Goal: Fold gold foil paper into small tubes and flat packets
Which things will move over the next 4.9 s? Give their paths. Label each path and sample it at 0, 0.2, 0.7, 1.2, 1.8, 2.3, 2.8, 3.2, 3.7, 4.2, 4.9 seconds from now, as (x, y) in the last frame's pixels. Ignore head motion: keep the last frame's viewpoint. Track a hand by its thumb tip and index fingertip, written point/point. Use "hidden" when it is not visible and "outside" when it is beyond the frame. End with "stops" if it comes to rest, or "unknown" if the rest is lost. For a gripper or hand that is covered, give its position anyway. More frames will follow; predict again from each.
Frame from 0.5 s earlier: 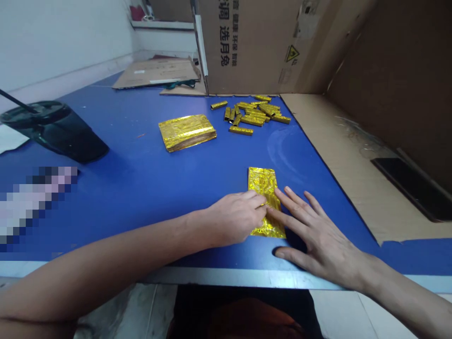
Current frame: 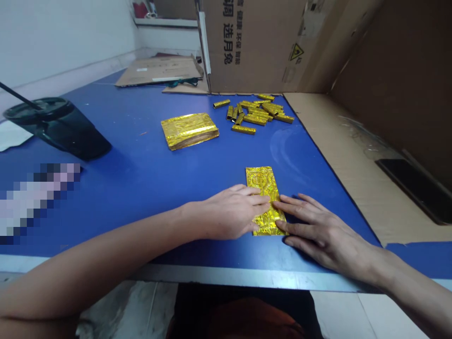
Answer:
left hand: (259, 228)/(271, 208) (256, 241)/(272, 208) (269, 233)/(272, 198) (269, 210)/(270, 181) (263, 228)/(270, 181) (263, 233)/(270, 181) (248, 200)/(253, 165) (259, 201)/(256, 160) (261, 198)/(269, 199) (252, 204)/(267, 198) (259, 232)/(270, 196)
right hand: (291, 240)/(276, 228) (288, 254)/(268, 224) (279, 277)/(258, 233) (279, 270)/(257, 234) (276, 236)/(258, 224) (269, 254)/(250, 225) (273, 273)/(250, 212) (272, 274)/(249, 217) (271, 273)/(248, 219) (276, 273)/(250, 224) (294, 235)/(276, 228)

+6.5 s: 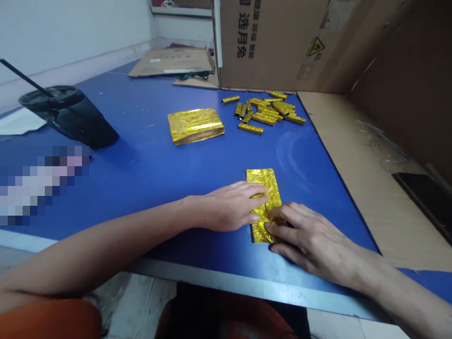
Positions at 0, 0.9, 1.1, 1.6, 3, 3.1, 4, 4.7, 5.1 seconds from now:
gold foil paper sheet: (266, 205) (266, 204) (266, 204) (266, 205) (267, 196) stops
left hand: (259, 218)/(270, 201) (262, 209)/(270, 198) (260, 198)/(270, 188) (260, 194)/(272, 192) (261, 214)/(266, 200) (260, 213)/(266, 199) (257, 209)/(267, 198) (259, 211)/(262, 196) (256, 209)/(260, 194)
right hand: (277, 247)/(267, 237) (271, 240)/(259, 239) (272, 239)/(259, 238) (271, 239)/(257, 238) (267, 204)/(273, 211) (267, 205)/(272, 210) (281, 212)/(275, 207) (285, 212)/(275, 202) (287, 214)/(288, 216)

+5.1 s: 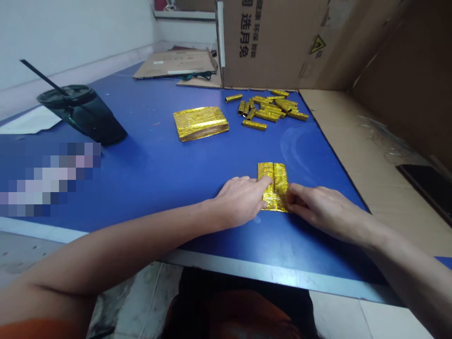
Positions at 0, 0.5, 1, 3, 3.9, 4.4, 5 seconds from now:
gold foil paper sheet: (273, 187) (273, 187) (283, 190) (276, 210) (267, 213) (269, 214) (265, 212)
left hand: (262, 201)/(266, 187) (267, 210)/(265, 213) (266, 201)/(259, 190) (254, 201)/(252, 202) (251, 198)/(253, 192) (264, 211)/(261, 188) (244, 206)/(243, 195)
right hand: (293, 205)/(293, 207) (292, 205)/(286, 205) (279, 222)/(266, 210) (273, 185)/(261, 181) (286, 213)/(268, 189) (281, 212)/(268, 192) (281, 212)/(268, 192)

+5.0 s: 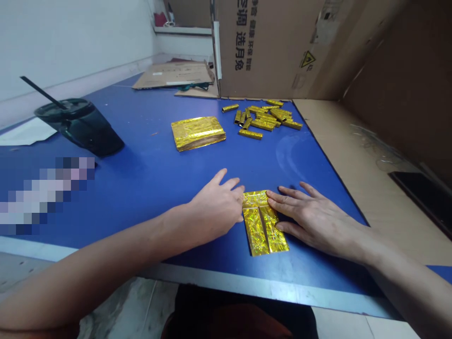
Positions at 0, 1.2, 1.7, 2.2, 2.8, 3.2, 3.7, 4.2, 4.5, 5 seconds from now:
gold foil paper sheet: (263, 222) (264, 225) (265, 224) (263, 204) (264, 204) (264, 205) (263, 201) (262, 201) (264, 196) (263, 194)
left hand: (243, 216)/(241, 205) (248, 285)/(265, 222) (244, 276)/(263, 223) (255, 249)/(265, 204) (255, 243)/(263, 217) (257, 244)/(264, 218) (257, 242)/(265, 215) (256, 237)/(264, 216) (256, 232)/(265, 215) (258, 206)/(266, 206)
right hand: (279, 222)/(266, 202) (287, 236)/(267, 200) (280, 239)/(261, 207) (278, 237)/(266, 192) (281, 243)/(267, 191) (285, 231)/(270, 213) (284, 229)/(276, 233) (282, 225)/(280, 234) (284, 204)/(286, 214) (282, 218)/(278, 212)

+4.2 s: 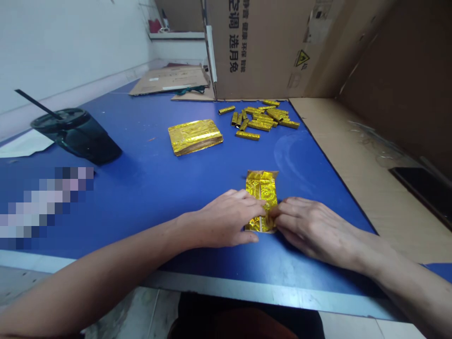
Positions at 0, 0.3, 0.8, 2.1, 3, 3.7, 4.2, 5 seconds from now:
left hand: (256, 240)/(264, 218) (257, 235)/(265, 217) (258, 208)/(266, 208) (253, 205)/(258, 197) (249, 208)/(252, 202) (245, 199)/(247, 190) (242, 195)/(243, 192) (244, 194)/(245, 193)
right hand: (282, 227)/(281, 236) (284, 205)/(286, 215) (282, 220)/(278, 214) (284, 210)/(276, 204) (281, 210)/(271, 211) (268, 227)/(271, 219) (259, 248)/(251, 217) (261, 277)/(249, 237)

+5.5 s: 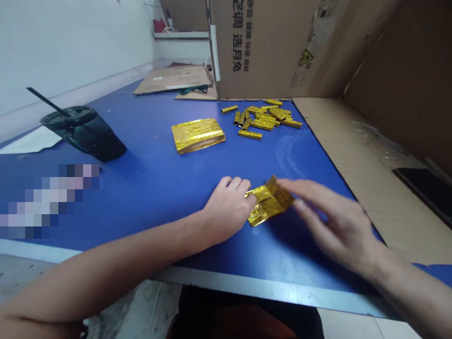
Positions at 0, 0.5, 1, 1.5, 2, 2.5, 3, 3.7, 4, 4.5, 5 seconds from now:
gold foil paper sheet: (268, 202) (261, 205) (260, 206) (258, 206) (255, 204) (256, 205) (262, 201) (262, 201) (259, 201) (266, 202) (267, 202)
left hand: (250, 204)/(249, 201) (248, 205)/(251, 201) (248, 216)/(254, 200) (260, 255)/(254, 200) (277, 295)/(268, 222) (276, 281)/(267, 223) (271, 279)/(275, 221) (281, 291)/(278, 220) (283, 295)/(276, 220) (282, 290)/(275, 218) (277, 289)/(272, 224)
right hand: (296, 201)/(276, 184) (273, 208)/(259, 193) (265, 223)/(255, 196) (262, 247)/(253, 200) (262, 245)/(255, 200) (265, 232)/(260, 194) (271, 230)/(259, 193) (265, 231)/(250, 197) (257, 214)/(245, 191) (270, 181)/(281, 184) (260, 187)/(278, 188)

